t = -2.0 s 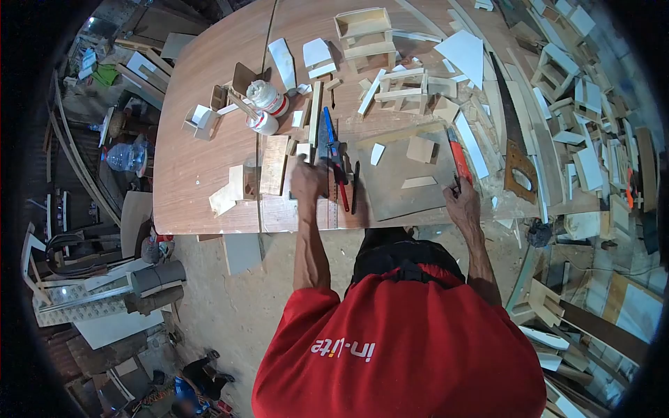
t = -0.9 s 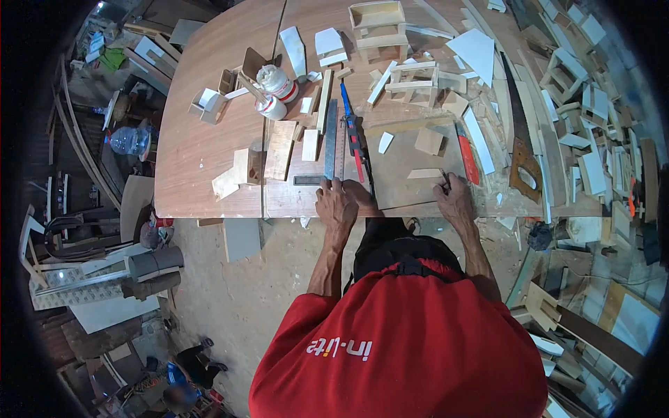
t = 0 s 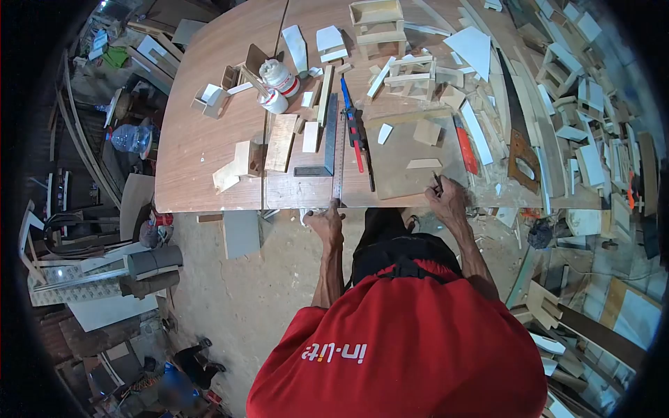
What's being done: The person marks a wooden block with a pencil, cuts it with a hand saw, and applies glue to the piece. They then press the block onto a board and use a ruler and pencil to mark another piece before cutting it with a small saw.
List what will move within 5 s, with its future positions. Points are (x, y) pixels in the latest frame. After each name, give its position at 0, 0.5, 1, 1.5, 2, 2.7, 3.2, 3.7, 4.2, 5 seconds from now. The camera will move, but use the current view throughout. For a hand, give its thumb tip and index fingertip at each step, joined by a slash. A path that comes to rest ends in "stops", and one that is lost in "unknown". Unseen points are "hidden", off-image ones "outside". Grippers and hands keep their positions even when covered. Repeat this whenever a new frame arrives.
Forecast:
steel ruler: (339, 167) (338, 171) (328, 188) (403, 151) (442, 202) stops
dark pencil: (437, 182) (433, 188) (412, 205) (424, 196) (457, 232) stops
left hand: (334, 200)/(316, 205) (328, 210)/(319, 209) (344, 242)/(347, 241) (414, 228)/(415, 223) (416, 173)/(413, 160) (412, 182)/(424, 167) stops
right hand: (428, 189)/(435, 188) (424, 195)/(432, 193) (402, 209)/(408, 205) (416, 200)/(417, 200) (452, 229)/(452, 236) stops

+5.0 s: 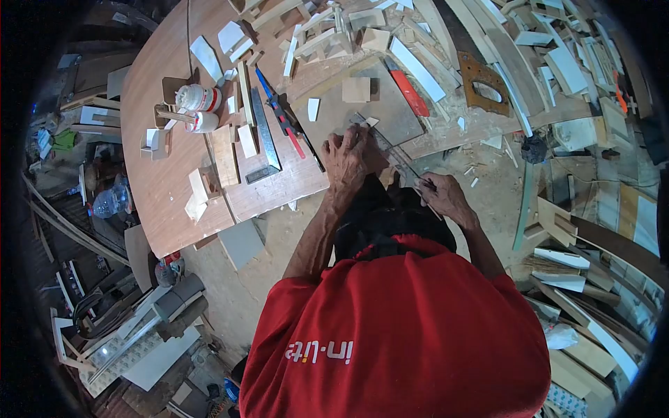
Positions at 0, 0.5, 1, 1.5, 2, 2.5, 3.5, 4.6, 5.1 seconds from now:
steel ruler: (395, 157) (396, 159) (395, 157) (390, 153) (395, 156) (398, 151) (444, 160) (396, 161) (396, 161)
dark pencil: (428, 184) (436, 170) (404, 129) (394, 130) (423, 130) (429, 172) (465, 184) (418, 172) (418, 172)
left hand: (358, 154)/(366, 130) (357, 153)/(365, 129) (358, 154)/(367, 130) (360, 155)/(367, 129) (359, 153)/(367, 129) (356, 145)/(349, 119) (358, 139)/(358, 125) (353, 154)/(360, 135) (353, 157)/(362, 134)
right hand: (420, 185)/(421, 187) (429, 167)/(431, 171) (402, 125)/(398, 127) (387, 128)/(385, 124) (413, 131)/(411, 133) (418, 173)/(422, 174) (453, 183)/(452, 187) (410, 174)/(413, 177) (410, 173)/(413, 176)

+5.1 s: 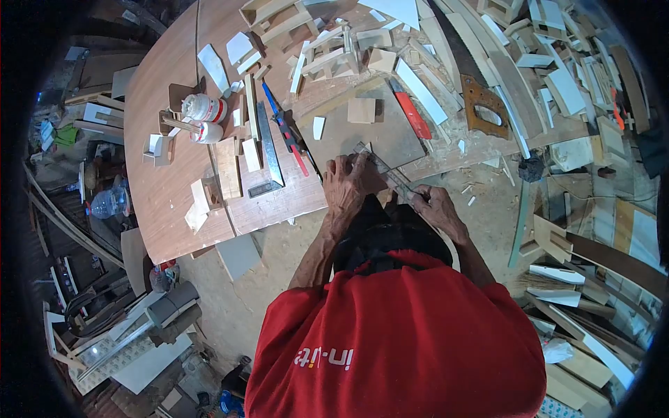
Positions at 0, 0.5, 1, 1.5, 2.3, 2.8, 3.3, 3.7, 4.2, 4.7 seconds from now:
steel ruler: (397, 182) (400, 183) (397, 183) (392, 184) (392, 184) (394, 184) (403, 185) (426, 183) (289, 182) (275, 151)
dark pencil: (418, 193) (430, 195) (402, 159) (392, 156) (391, 156) (407, 159) (427, 200) (442, 195) (312, 190) hidden
left hand: (355, 177)/(365, 155) (356, 180)/(366, 154) (357, 179)/(365, 154) (359, 178)/(366, 154) (359, 179)/(366, 156) (358, 179)/(365, 155) (357, 175)/(360, 152) (355, 171)/(343, 147) (287, 161)/(295, 162) (280, 164)/(278, 169)
right hand: (410, 194)/(413, 197) (422, 187)/(426, 192) (404, 155)/(400, 152) (386, 155)/(383, 148) (386, 155)/(384, 150) (403, 161)/(400, 156) (418, 215)/(421, 204) (430, 208)/(435, 201) (308, 196)/(306, 175) (288, 193)/(286, 174)

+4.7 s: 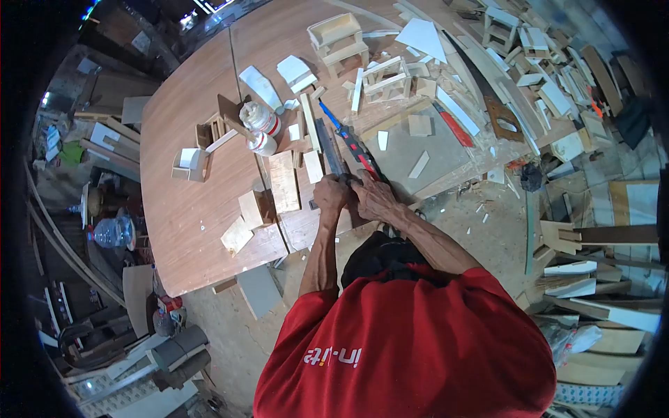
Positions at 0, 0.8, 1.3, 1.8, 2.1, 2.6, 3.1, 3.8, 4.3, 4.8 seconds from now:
steel ruler: (340, 162) (356, 195) stops
small angled wood strip: (419, 165) (419, 165) (433, 158) (436, 159) (438, 154) (442, 155) (442, 155) (442, 155) (442, 155) (447, 152)
wide red utility knife: (455, 127) (448, 119) (455, 122) (475, 119) (475, 122) (449, 135) (334, 163) (336, 159) (338, 173) (338, 173)
small saw with blue blade: (344, 135) (344, 135) (344, 135) (344, 135) (344, 135) (344, 135) (344, 133) (355, 135) (429, 151) (474, 166)
left hand: (344, 175)/(338, 181) (410, 164)/(406, 154) (430, 159)/(427, 156) (438, 167)/(431, 155) (436, 162)/(435, 157) (438, 150)/(435, 137) (342, 167)/(345, 166) (350, 150)/(342, 151) (428, 134)/(432, 138) (446, 155)/(446, 142)
right hand: (357, 200)/(353, 182) (457, 139)/(459, 127) (463, 135)/(466, 131) (482, 136)/(485, 121) (478, 139)/(484, 122) (462, 141)/(457, 137) (377, 167)/(377, 152) (387, 161)/(385, 146) (454, 175)/(450, 174) (483, 186)/(487, 173)

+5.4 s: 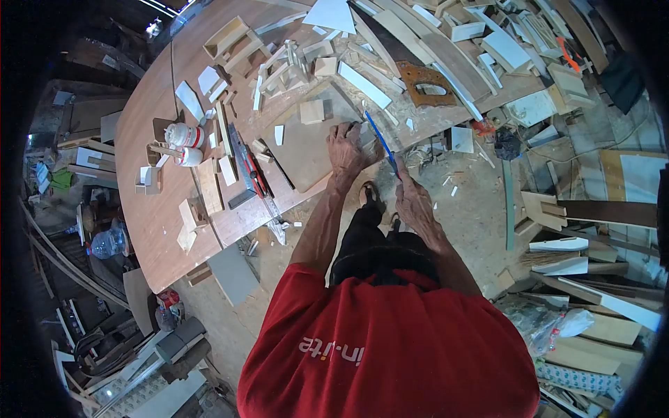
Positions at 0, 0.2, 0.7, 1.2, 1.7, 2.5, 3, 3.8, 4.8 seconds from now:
small saw with blue blade: (390, 156) (389, 158) (390, 155) (388, 154) (385, 151) (376, 138) (383, 145) (373, 132) (373, 130)
left hand: (357, 138)/(361, 124) (359, 140)/(363, 125) (376, 144)/(368, 126) (375, 142)/(366, 126) (374, 141)/(366, 126) (370, 141)/(366, 128) (373, 139)/(366, 131) stops
right hand: (402, 186)/(402, 155) (402, 186)/(399, 157) (397, 189)/(400, 155) (394, 193)/(400, 157) (394, 192)/(394, 154) (391, 184)/(388, 144) (396, 191)/(394, 154) (386, 181)/(388, 144) (394, 178)/(387, 140)

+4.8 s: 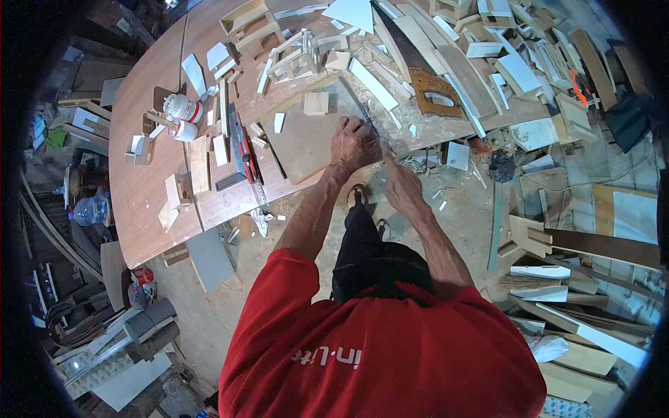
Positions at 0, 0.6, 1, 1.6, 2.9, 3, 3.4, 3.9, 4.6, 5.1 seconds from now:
small saw with blue blade: (375, 131) (381, 142) (375, 133) (375, 132) (387, 152) (379, 136) (377, 133) (376, 133) (389, 150) (388, 152)
right hand: (390, 181)/(389, 141) (392, 185)/(393, 146) (389, 177)/(387, 137) (394, 183)/(390, 143) (401, 191)/(397, 153) (396, 186)/(393, 146) (393, 182)/(390, 143) (395, 177)/(390, 137) (405, 194)/(402, 154) (402, 192)/(399, 152)

